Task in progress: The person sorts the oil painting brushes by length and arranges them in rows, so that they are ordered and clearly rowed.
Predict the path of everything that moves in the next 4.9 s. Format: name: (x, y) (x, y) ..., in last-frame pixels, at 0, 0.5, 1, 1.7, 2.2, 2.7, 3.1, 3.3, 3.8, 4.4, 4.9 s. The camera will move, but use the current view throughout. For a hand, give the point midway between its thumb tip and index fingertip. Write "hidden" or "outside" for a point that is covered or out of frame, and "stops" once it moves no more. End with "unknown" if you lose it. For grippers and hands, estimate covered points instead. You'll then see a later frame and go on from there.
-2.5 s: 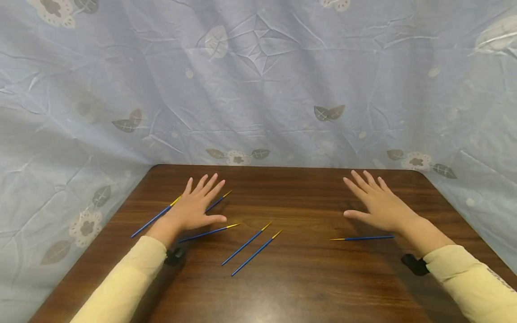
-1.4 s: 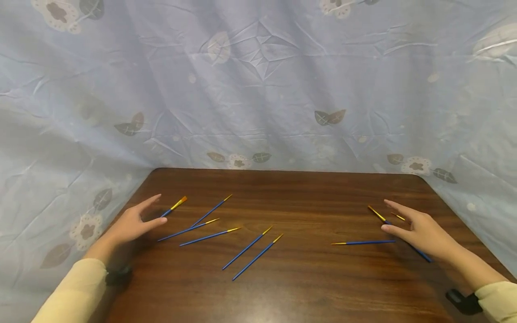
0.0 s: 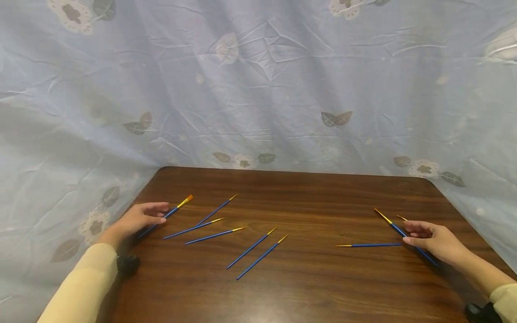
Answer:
blue flat paintbrush: (167, 215) (168, 215) (171, 215) (171, 216) (170, 216) (168, 215) (172, 209) (175, 207) (191, 205) (223, 199) (245, 195)
blue flat paintbrush: (405, 236) (406, 236) (407, 237) (406, 236) (406, 235) (405, 230) (400, 222) (397, 217) (382, 210) (356, 201) (336, 193)
left hand: (167, 211) (169, 213) (170, 215) (171, 215) (168, 215) (166, 213) (170, 208) (172, 207) (188, 202) (217, 196) (238, 191)
right hand: (401, 231) (398, 232) (396, 232) (399, 232) (401, 232) (402, 229) (396, 220) (393, 216) (377, 210) (351, 201) (333, 193)

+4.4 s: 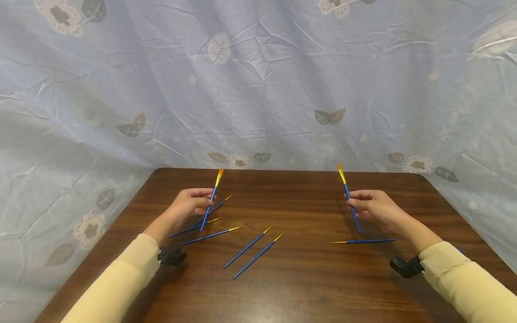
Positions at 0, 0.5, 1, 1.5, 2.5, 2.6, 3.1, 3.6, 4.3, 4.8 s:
blue flat paintbrush: (212, 199) (233, 195) (251, 186) (264, 186) (275, 189) stops
blue flat paintbrush: (350, 198) (331, 191) (317, 186) (304, 184) (297, 187) (296, 188) (296, 190) (295, 191) stops
left hand: (212, 196) (233, 191) (251, 183) (263, 183) (273, 186) stops
right hand: (345, 198) (328, 190) (314, 185) (302, 183) (296, 186) (295, 187) (294, 187) (294, 188) (291, 190) (290, 191)

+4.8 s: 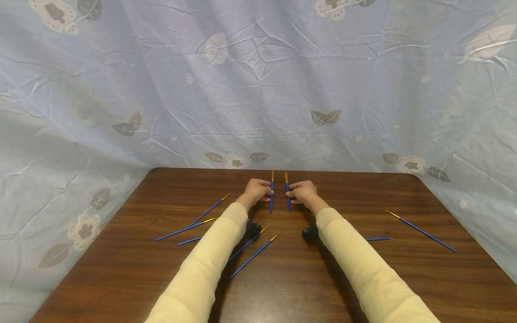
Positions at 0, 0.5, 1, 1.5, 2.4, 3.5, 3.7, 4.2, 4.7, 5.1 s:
left hand: (272, 188) (273, 189) (273, 190) (273, 190) (270, 189) (257, 212) (255, 218) (250, 230) (247, 234) (247, 236)
right hand: (287, 191) (287, 190) (287, 191) (287, 191) (289, 188) (293, 205) (291, 211) (282, 229) (269, 243) (263, 246)

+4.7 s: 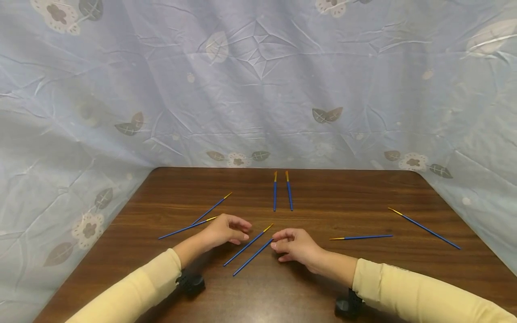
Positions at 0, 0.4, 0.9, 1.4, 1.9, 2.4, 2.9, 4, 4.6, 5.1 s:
thin blue paintbrush: (248, 245) (248, 245) (248, 245) (249, 245) (248, 244) (247, 245) (247, 244) (247, 239) (255, 239) (264, 242)
thin blue paintbrush: (258, 253) (258, 253) (259, 252) (270, 260) (280, 261) (283, 261) (284, 258) (291, 252) (296, 249) (302, 248)
left hand: (249, 232) (250, 234) (250, 237) (250, 237) (251, 237) (252, 239) (252, 240) (251, 233) (258, 230) (267, 232)
right hand: (271, 241) (265, 243) (265, 247) (269, 248) (273, 246) (275, 248) (276, 248) (285, 239) (289, 235) (294, 234)

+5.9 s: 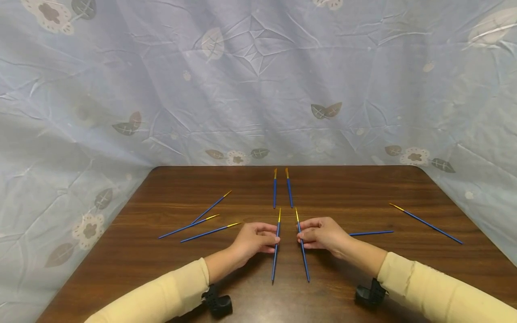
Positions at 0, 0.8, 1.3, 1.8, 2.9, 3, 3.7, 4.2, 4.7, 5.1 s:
left hand: (278, 233) (279, 236) (276, 237) (276, 237) (276, 238) (276, 238) (275, 238) (276, 238) (274, 236) (266, 239)

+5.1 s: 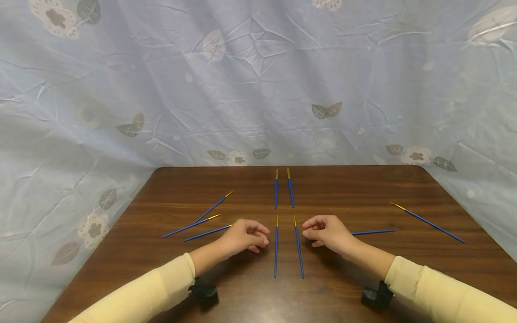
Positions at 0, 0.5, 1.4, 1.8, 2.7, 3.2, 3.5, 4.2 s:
left hand: (267, 238) (247, 228) (217, 221) (213, 224) (216, 229) stops
right hand: (302, 230) (315, 227) (353, 215) (361, 219) (359, 227) (359, 231) stops

